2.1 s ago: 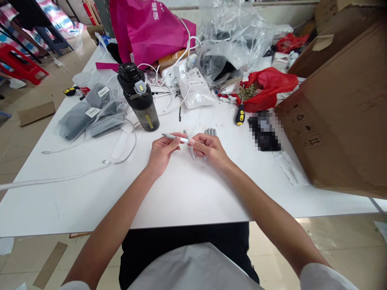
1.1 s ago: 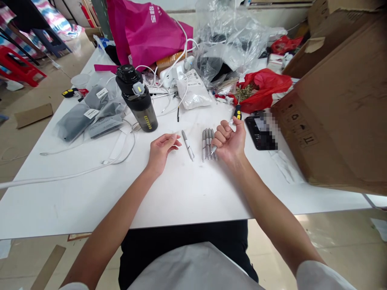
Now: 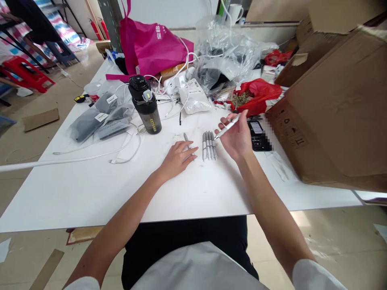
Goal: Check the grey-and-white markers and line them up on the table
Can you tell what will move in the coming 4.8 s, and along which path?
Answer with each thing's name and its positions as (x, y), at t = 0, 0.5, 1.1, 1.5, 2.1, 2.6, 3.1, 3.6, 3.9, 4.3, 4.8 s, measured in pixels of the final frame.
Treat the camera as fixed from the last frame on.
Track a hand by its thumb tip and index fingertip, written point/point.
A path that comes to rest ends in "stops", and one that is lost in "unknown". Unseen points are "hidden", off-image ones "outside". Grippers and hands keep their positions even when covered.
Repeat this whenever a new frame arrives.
grey-and-white marker: (227, 127) (222, 149) (215, 138) stops
grey-and-white marker: (188, 144) (178, 144) (182, 140) (184, 140) (190, 142) (192, 142) (192, 143) (183, 136) (182, 138) (178, 135) (178, 135)
left hand: (195, 156)/(199, 151) (182, 149)/(180, 144) (183, 140)/(182, 136) (187, 140)/(186, 139) (192, 144)/(194, 148) (193, 144)/(197, 146) (194, 146)/(197, 148) (185, 139)/(185, 136) (179, 134)/(180, 134) (171, 128)/(168, 133) (163, 125)/(166, 131)
right hand: (246, 106)/(229, 121) (224, 153)/(222, 146) (217, 155)/(213, 149) (187, 131)/(189, 134) (193, 133)/(189, 137) (196, 130)/(194, 126) (193, 132)/(196, 130) (185, 139)/(184, 147) (185, 139)/(185, 147) (188, 140)/(183, 139) (191, 138)/(189, 141)

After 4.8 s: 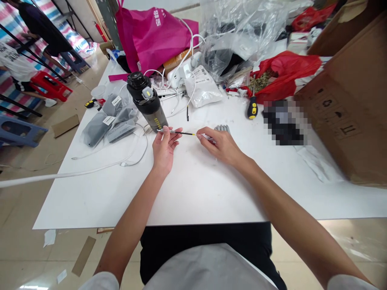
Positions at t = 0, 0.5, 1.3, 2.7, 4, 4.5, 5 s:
grey-and-white marker: (184, 134) (185, 132) (191, 139) (189, 138) (188, 138) (198, 130) (231, 131)
left hand: (167, 124)/(171, 130) (164, 124)/(170, 130) (191, 135)/(190, 135) (189, 135)/(190, 135) (187, 133)/(189, 134) (188, 133)/(190, 131) (177, 128)/(187, 135)
right hand: (199, 136)/(197, 139) (200, 136)/(198, 137) (193, 144)/(195, 142) (191, 139)/(193, 151) (192, 139)/(193, 151) (202, 129)/(205, 132) (243, 99)/(235, 124)

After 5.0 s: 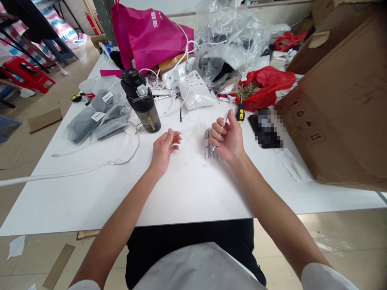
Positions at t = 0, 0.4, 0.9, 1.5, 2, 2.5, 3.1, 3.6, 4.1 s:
grey-and-white marker: (221, 133) (225, 132) (224, 135) (220, 139) (208, 137) (189, 130) (196, 128) (220, 135) (222, 136)
left hand: (171, 128)/(180, 135) (174, 129)/(182, 138) (177, 131)/(185, 141) (187, 138)/(189, 144) (200, 152)/(201, 154) (171, 130)/(171, 129) (178, 133)/(179, 133) (183, 136)/(185, 141) (183, 136)/(186, 143)
right hand: (232, 104)/(225, 127) (246, 106)/(231, 131) (246, 109)/(232, 133) (236, 110)/(229, 133) (221, 111)/(214, 133) (193, 131)/(194, 131) (208, 118)/(206, 125) (232, 109)/(229, 132) (235, 108)/(230, 130)

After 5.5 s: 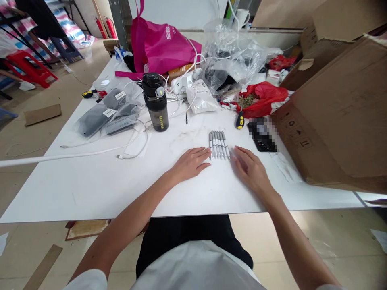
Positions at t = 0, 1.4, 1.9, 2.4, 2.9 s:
left hand: (210, 164)/(213, 154) (185, 197)/(179, 187) (178, 194)/(178, 186) (176, 194)/(177, 183) (184, 190)/(184, 180)
right hand: (236, 160)/(233, 149) (217, 214)/(211, 208) (212, 205)/(210, 205) (207, 207)/(205, 206) (215, 195)/(216, 199)

